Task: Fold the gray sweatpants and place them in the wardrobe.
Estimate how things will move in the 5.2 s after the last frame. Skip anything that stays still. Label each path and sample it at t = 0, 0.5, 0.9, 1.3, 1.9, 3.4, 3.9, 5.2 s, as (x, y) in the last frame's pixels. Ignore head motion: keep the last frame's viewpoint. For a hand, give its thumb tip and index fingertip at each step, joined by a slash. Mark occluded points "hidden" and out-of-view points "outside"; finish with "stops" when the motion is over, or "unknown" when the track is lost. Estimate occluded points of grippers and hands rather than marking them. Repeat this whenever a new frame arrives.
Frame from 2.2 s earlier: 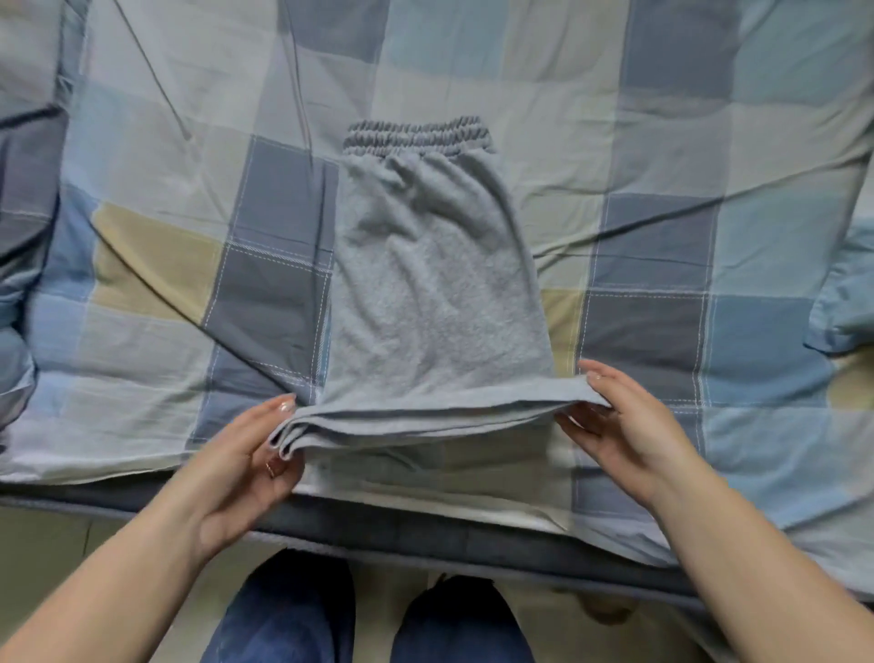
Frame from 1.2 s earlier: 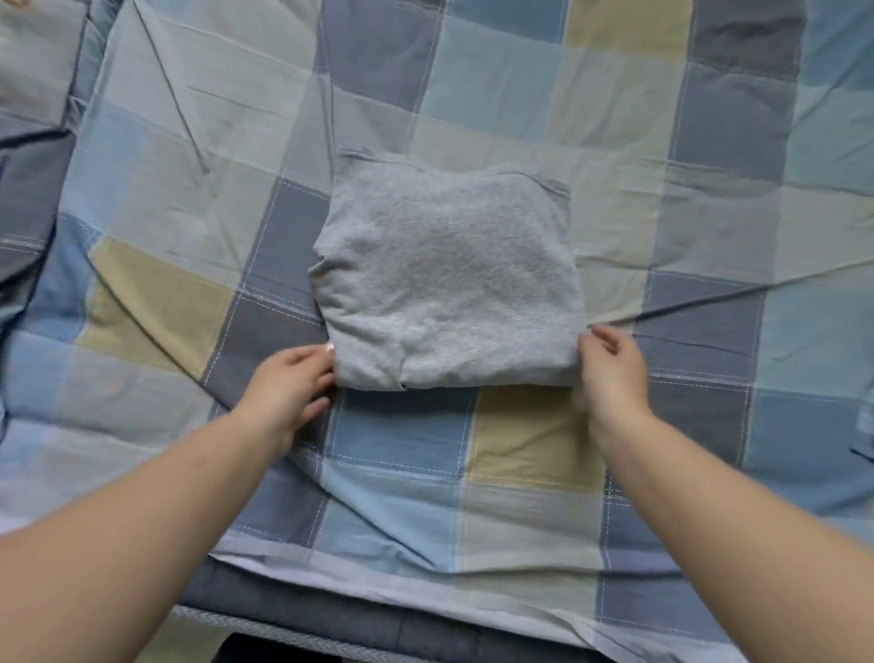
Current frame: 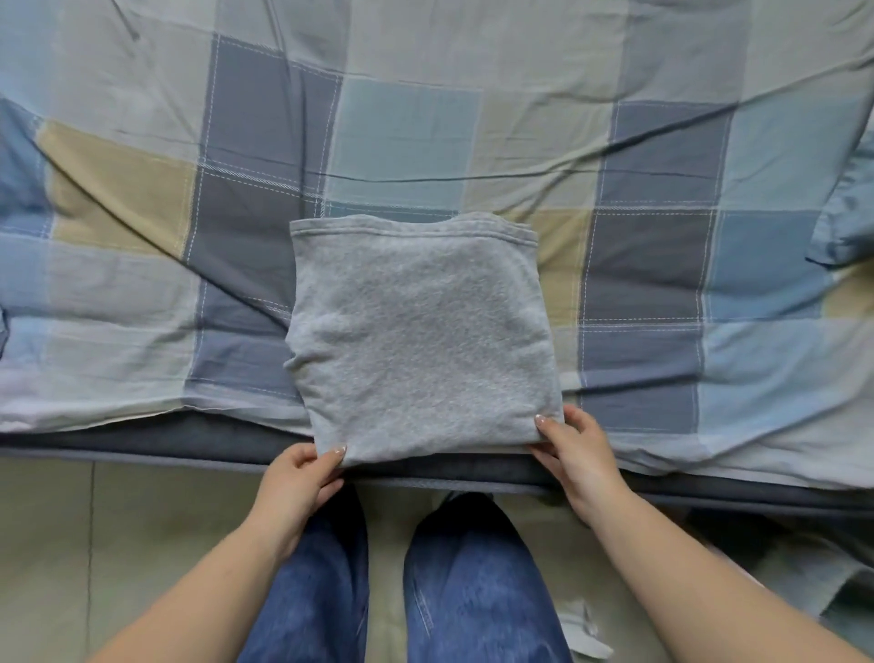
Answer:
gray sweatpants: (423, 339) (422, 337) (441, 338) (579, 396) hidden hidden hidden outside
left hand: (342, 447)/(340, 453) (361, 334)/(333, 321) (383, 329)/(385, 322) (455, 390)/(481, 361) unknown
right hand: (535, 416)/(542, 406) (485, 320)/(496, 313) (506, 321)/(507, 310) (861, 461)/(774, 394) unknown

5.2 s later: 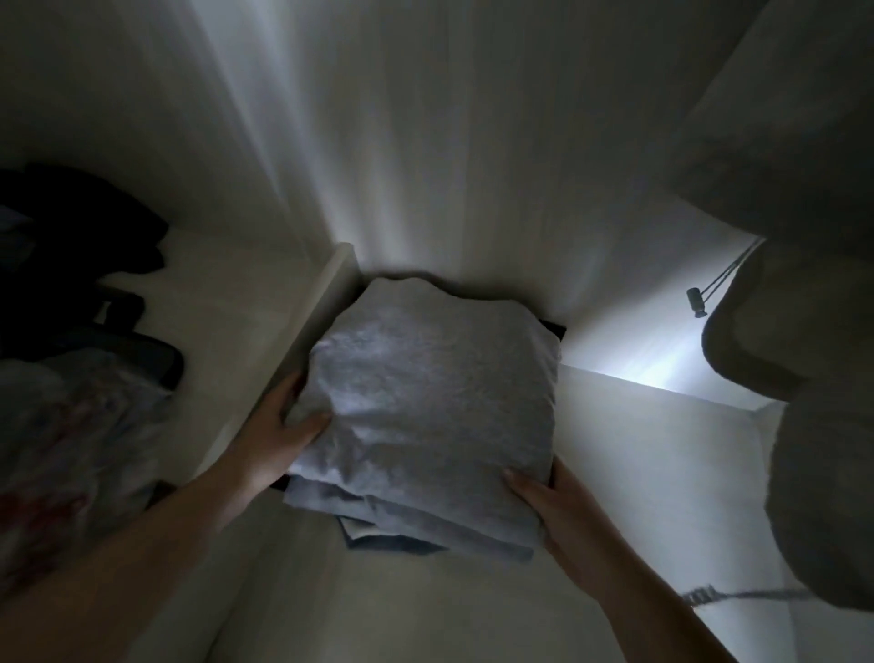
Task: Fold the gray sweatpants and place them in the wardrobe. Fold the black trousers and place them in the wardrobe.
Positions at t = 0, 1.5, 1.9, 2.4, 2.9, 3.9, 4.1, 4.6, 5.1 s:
left hand: (345, 404)/(328, 376) (435, 376)/(417, 330) (414, 436)/(401, 395) (410, 433)/(398, 387) outside/(298, 631) unknown
right hand: (498, 472)/(504, 437) (444, 385)/(463, 330) (435, 447)/(465, 397) (428, 439)/(460, 382) (365, 638)/(364, 569) unknown

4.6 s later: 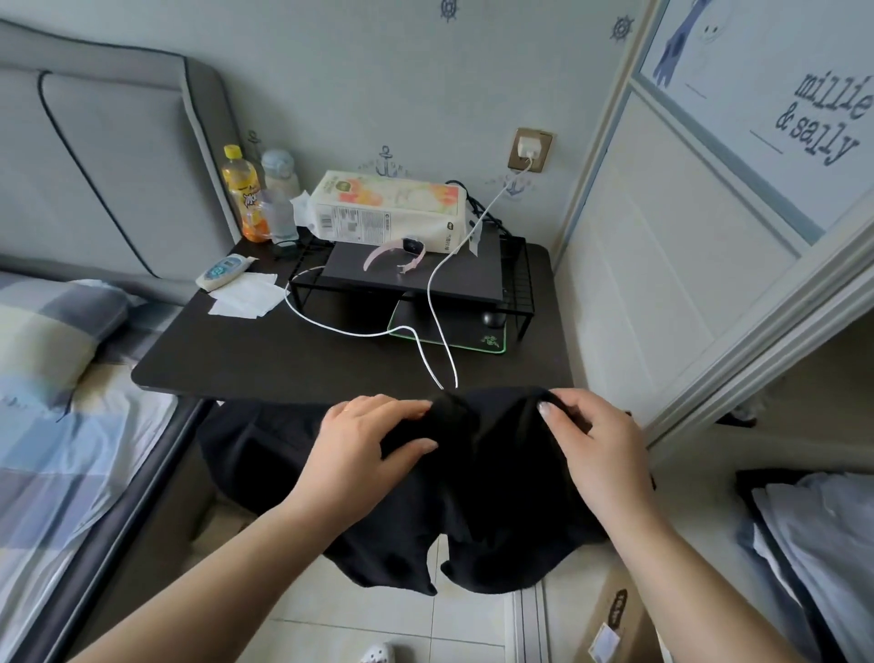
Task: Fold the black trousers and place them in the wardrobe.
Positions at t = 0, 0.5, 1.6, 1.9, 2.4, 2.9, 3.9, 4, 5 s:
black trousers: (444, 485) (396, 539) hidden hidden hidden hidden hidden hidden hidden
left hand: (434, 447)/(431, 405) (368, 439)/(331, 391) unknown
right hand: (543, 405)/(534, 399) (367, 428)/(299, 400) unknown

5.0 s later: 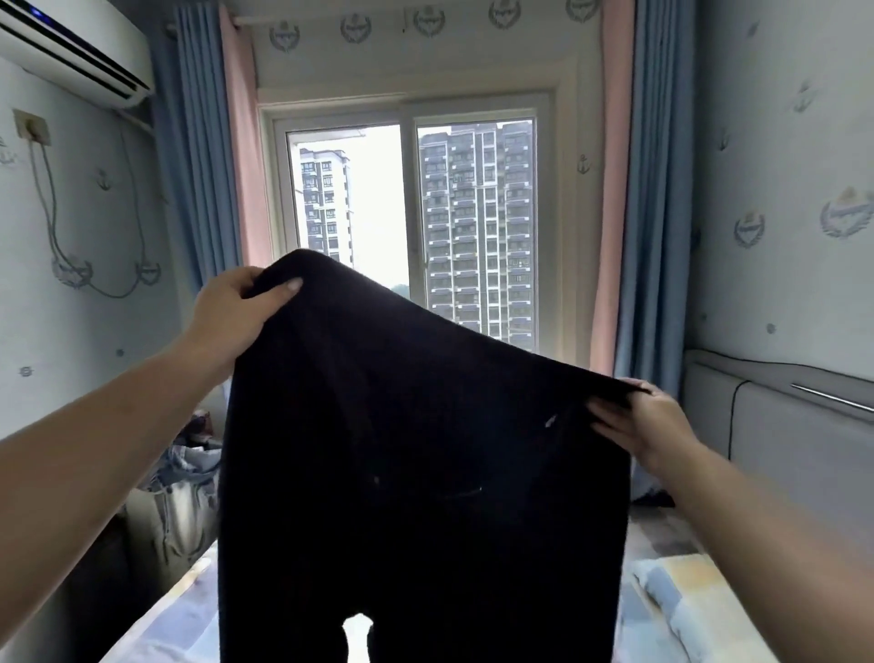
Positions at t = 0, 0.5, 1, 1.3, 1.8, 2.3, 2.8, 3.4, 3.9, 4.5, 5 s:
black trousers: (410, 492) (520, 323) (444, 570) outside outside outside outside outside outside outside outside
left hand: (302, 276)/(295, 279) (346, 242)/(344, 246) (244, 583)/(255, 580) outside outside outside outside outside outside outside outside
right hand: (628, 398)/(612, 383) (697, 87)/(684, 60) (455, 351)/(434, 342) (318, 480)/(302, 472) (115, 590)/(126, 575) outside outside outside outside outside outside

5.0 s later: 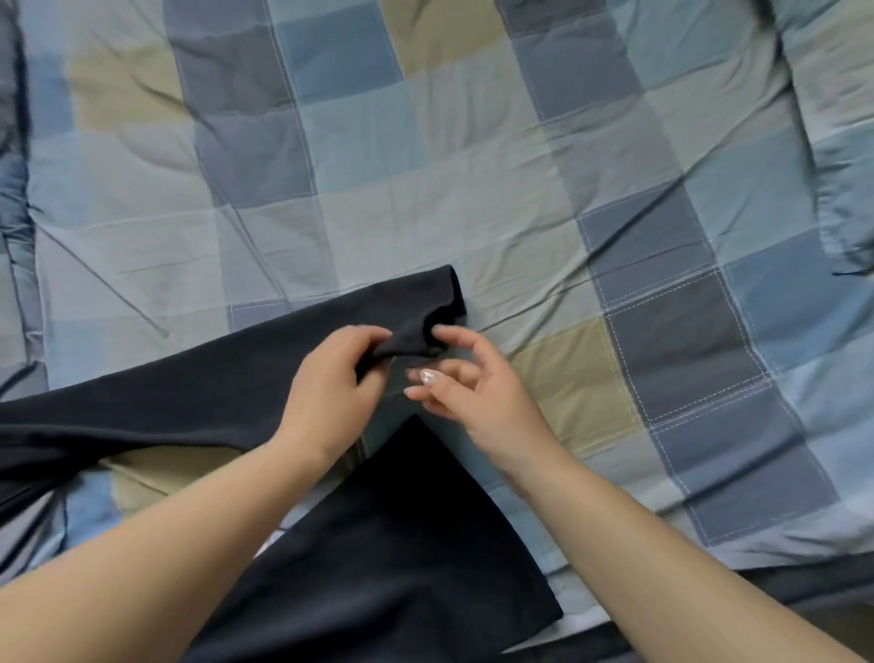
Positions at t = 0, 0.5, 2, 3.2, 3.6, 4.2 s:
black trousers: (232, 396) (216, 354) (87, 482) (223, 484) (277, 454) (16, 630)
left hand: (382, 363)/(397, 336) (328, 191)/(326, 187) (433, 599)/(459, 547) (579, 393)/(565, 387) (490, 445)/(467, 414) outside
right hand: (420, 377)/(427, 337) (443, 308)/(446, 316) (484, 584)/(442, 556) (683, 651)/(668, 654) (645, 584)/(632, 569) outside

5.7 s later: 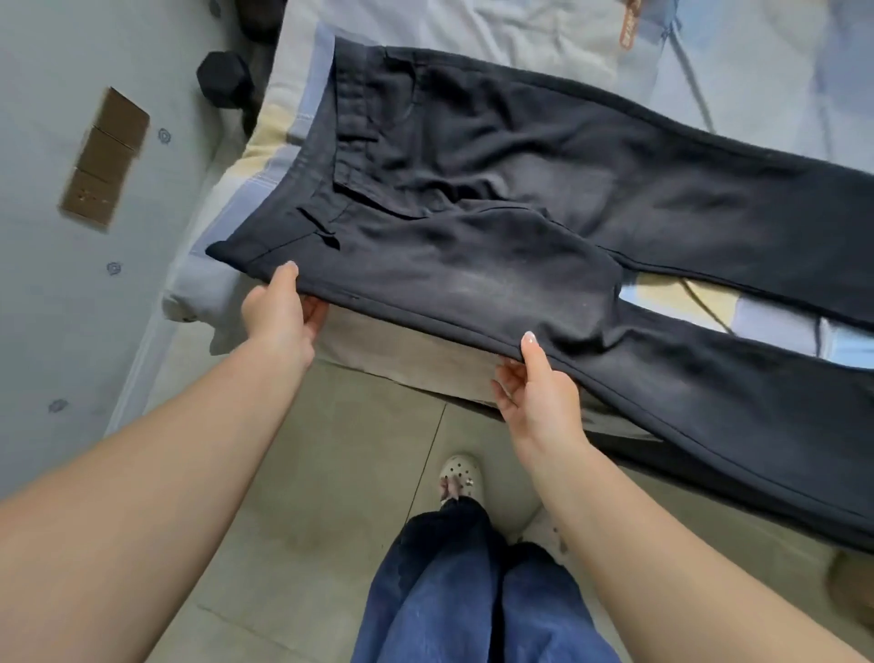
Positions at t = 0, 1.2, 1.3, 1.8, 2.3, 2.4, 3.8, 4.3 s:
black trousers: (560, 253) (526, 177) (536, 176) (646, 182) (751, 235) (767, 242) (808, 225) (796, 247)
left hand: (293, 264)/(292, 268) (410, 69)/(407, 68) (421, 63)/(425, 56) (671, 240)/(677, 241) (838, 409)/(798, 408) (849, 417)/(829, 422) (830, 295)/(799, 303) (820, 327)/(810, 328)
right hand: (522, 339)/(511, 356) (549, 93)/(546, 86) (567, 113)/(555, 109) (805, 328)/(783, 319) outside outside outside outside

